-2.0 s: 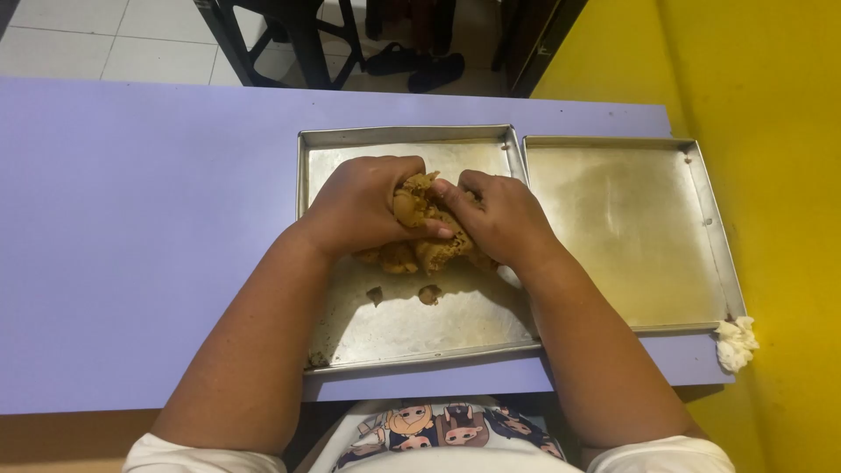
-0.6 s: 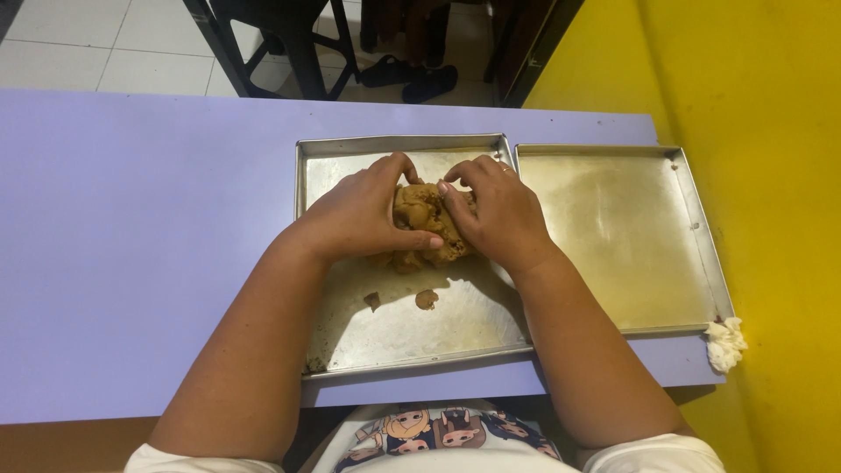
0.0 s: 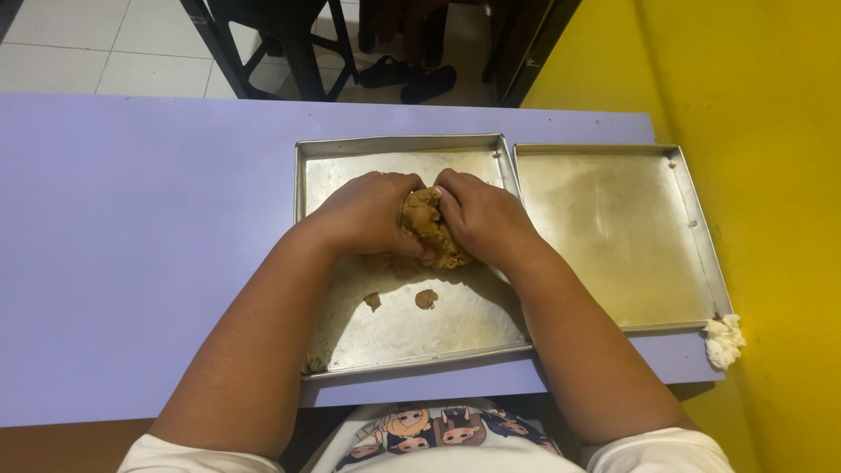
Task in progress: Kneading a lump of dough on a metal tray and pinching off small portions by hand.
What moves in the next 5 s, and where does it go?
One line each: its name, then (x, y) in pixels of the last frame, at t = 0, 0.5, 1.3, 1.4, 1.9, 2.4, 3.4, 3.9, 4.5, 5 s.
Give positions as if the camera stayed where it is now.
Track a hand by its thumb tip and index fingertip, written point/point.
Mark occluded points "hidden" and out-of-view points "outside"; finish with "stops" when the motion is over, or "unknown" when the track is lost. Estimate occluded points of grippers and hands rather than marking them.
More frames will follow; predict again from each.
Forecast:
lump of brown dough: (428, 226) (428, 232) (431, 229) (431, 229) (429, 226) (425, 219) (417, 217) (423, 216) (425, 202) (422, 212)
left hand: (424, 265)/(422, 202) (422, 265)/(426, 209) (407, 250)/(432, 206) (407, 250)/(431, 205) (407, 248)/(435, 193) (397, 239)/(422, 181) (388, 228)/(420, 179) (393, 231)/(428, 188) (432, 220)/(415, 187) (422, 202)/(417, 193)
right hand: (436, 188)/(438, 198) (440, 194)/(451, 201) (452, 182)/(458, 203) (456, 181)/(460, 203) (477, 181)/(469, 213) (444, 176)/(454, 192) (423, 247)/(420, 191) (435, 225)/(422, 193) (420, 233)/(427, 174) (421, 215)/(419, 184)

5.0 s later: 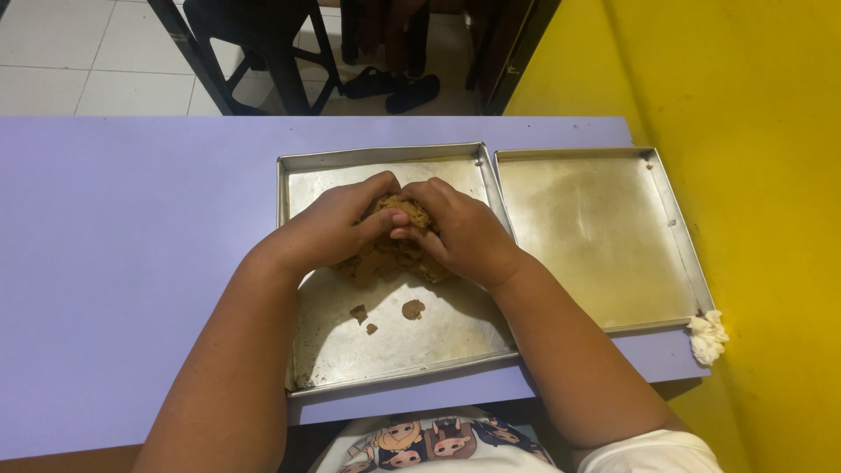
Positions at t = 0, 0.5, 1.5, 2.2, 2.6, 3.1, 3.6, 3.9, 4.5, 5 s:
lump of brown dough: (405, 223) (410, 228) (393, 225) (391, 234) (391, 237) (392, 240) (398, 241) stops
left hand: (404, 214)/(399, 205) (409, 207)/(391, 210) (386, 213)/(384, 202) (377, 247)/(397, 213) (376, 252)/(401, 224) (378, 223)/(379, 196) (389, 285)/(396, 208) (390, 283)/(392, 212) (388, 275)/(393, 218) (387, 268)/(390, 227)
right hand: (404, 227)/(401, 196) (420, 229)/(420, 204) (405, 221)/(418, 210) (389, 252)/(405, 237) (387, 251)/(404, 241) (395, 230)/(414, 198) (402, 301)/(400, 198) (414, 284)/(402, 204) (423, 270)/(408, 218) (428, 259)/(401, 213)

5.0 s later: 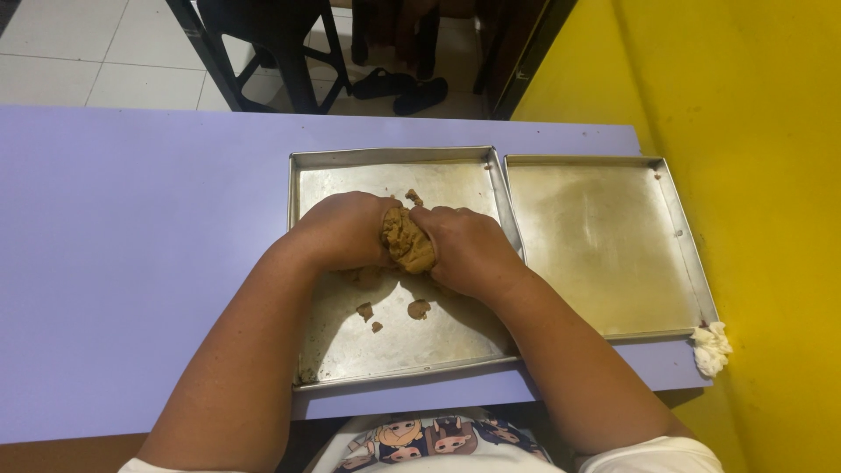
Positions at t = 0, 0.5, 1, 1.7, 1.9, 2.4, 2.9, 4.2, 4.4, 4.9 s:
lump of brown dough: (409, 240) (410, 226) (412, 216) (413, 205) (411, 204) (418, 205) (411, 208) (407, 203) (407, 206) (402, 211)
left hand: (394, 269)/(397, 228) (395, 250)/(404, 215) (403, 242)/(403, 207) (413, 235)/(403, 199) (411, 231)/(400, 197) (411, 225)/(391, 196) (404, 211)/(375, 194) (424, 220)/(406, 177) (419, 212)/(406, 177) (402, 184)/(403, 185)
right hand: (435, 261)/(409, 215) (444, 251)/(420, 211) (435, 243)/(429, 202) (430, 224)/(436, 190) (427, 225)/(438, 192) (429, 222)/(441, 193) (429, 233)/(437, 192) (450, 223)/(435, 167) (455, 231)/(423, 164) (410, 246)/(421, 185)

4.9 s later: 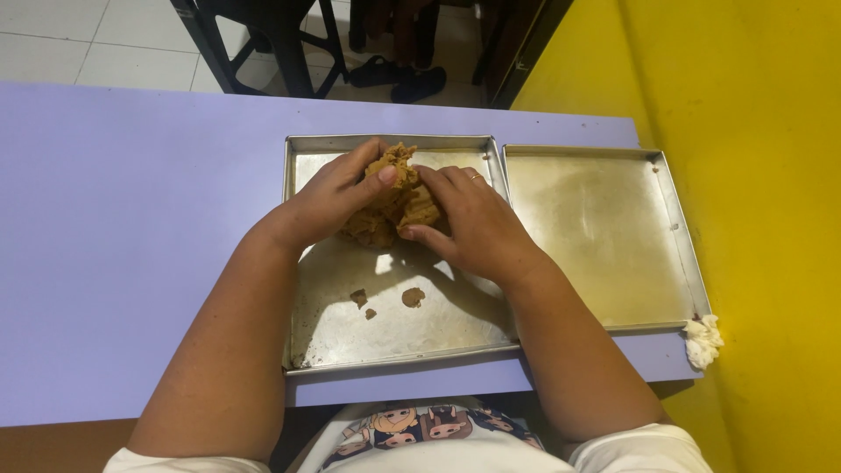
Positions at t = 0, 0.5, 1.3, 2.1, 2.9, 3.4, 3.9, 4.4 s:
left hand: (398, 168)/(399, 170) (409, 197)/(403, 183) (403, 200)/(395, 190) (406, 199)/(398, 197) (407, 207)/(401, 199) (404, 204)/(397, 196) (401, 193)/(397, 195) (399, 198)/(395, 194)
right hand: (406, 232)/(418, 171) (427, 235)/(416, 204) (406, 224)/(416, 160) (403, 215)/(395, 181) (411, 202)/(407, 186) (438, 189)/(428, 173) (419, 197)/(425, 168) (440, 179)/(431, 158)

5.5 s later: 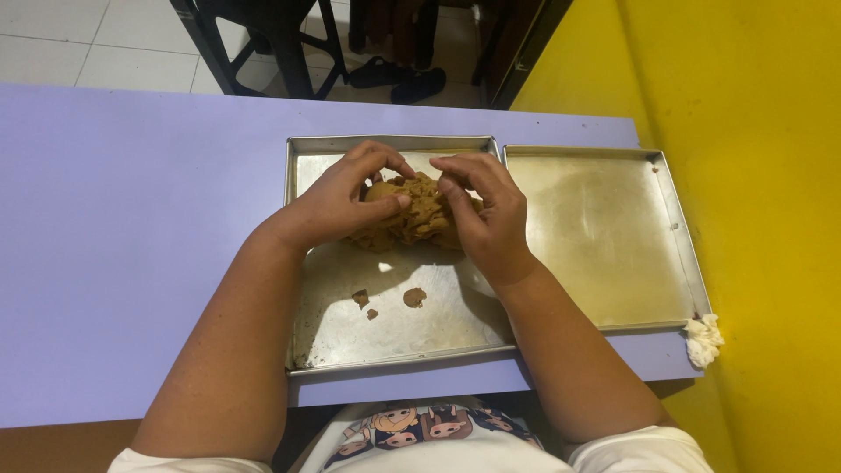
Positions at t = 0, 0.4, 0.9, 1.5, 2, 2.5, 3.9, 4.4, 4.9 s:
lump of brown dough: (410, 210) (412, 211) (408, 208) (409, 211) (408, 214) (410, 217) (414, 269) stops
left hand: (407, 202)/(407, 178) (410, 211)/(422, 190) (409, 250)/(412, 161) (400, 250)/(404, 184) (393, 251)/(408, 189) (390, 246)/(410, 192) (418, 272)/(415, 228) (413, 259)/(410, 230) (405, 263)/(404, 229)
right hand: (449, 176)/(435, 161) (459, 172)/(441, 163) (422, 182)/(442, 182) (419, 191)/(442, 196) (418, 195)/(437, 200) (420, 195)/(440, 204) (423, 219)/(408, 238) (410, 225)/(412, 230) (410, 216)/(416, 231)

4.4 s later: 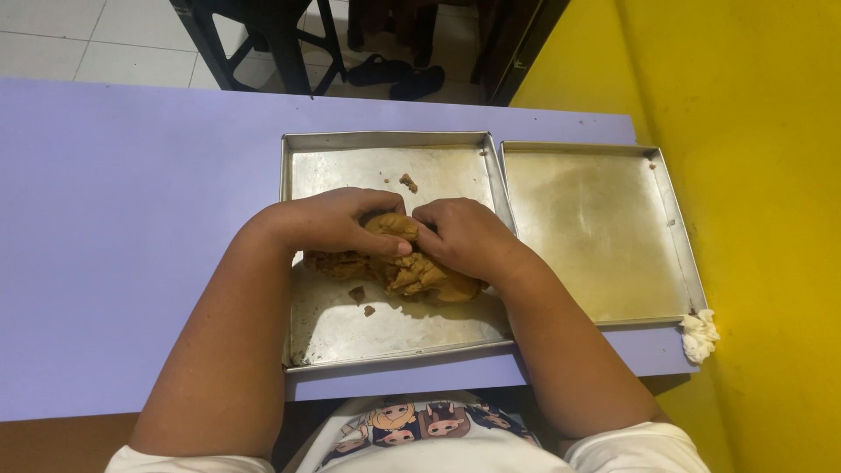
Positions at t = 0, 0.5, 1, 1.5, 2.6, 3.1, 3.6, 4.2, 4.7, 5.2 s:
smooth oblong dough portion: hidden hidden hidden hidden (396, 208) (420, 214) (478, 196) (445, 188) (432, 207) (434, 208)
crumbly dough chunk: (335, 263) (335, 263) (335, 263) (335, 263) (335, 263) (335, 263) (335, 263) (336, 258) (343, 235) (354, 189)
left hand: (411, 257)/(407, 228) (402, 260)/(402, 227) (400, 267)/(396, 215) (410, 275)/(407, 229) (421, 237)/(417, 220) (409, 193)/(438, 191) (388, 287)/(401, 223) (357, 300)/(376, 229) (357, 268)/(349, 239) (384, 179)/(367, 196)
right hand: (407, 222)/(409, 228) (407, 213)/(413, 229) (403, 203)/(421, 219) (402, 214)/(407, 228) (413, 186)/(419, 220) (414, 301)/(424, 169) (462, 184)/(455, 145) (439, 204)/(439, 125) (417, 215)/(401, 173) (415, 193)/(401, 171)

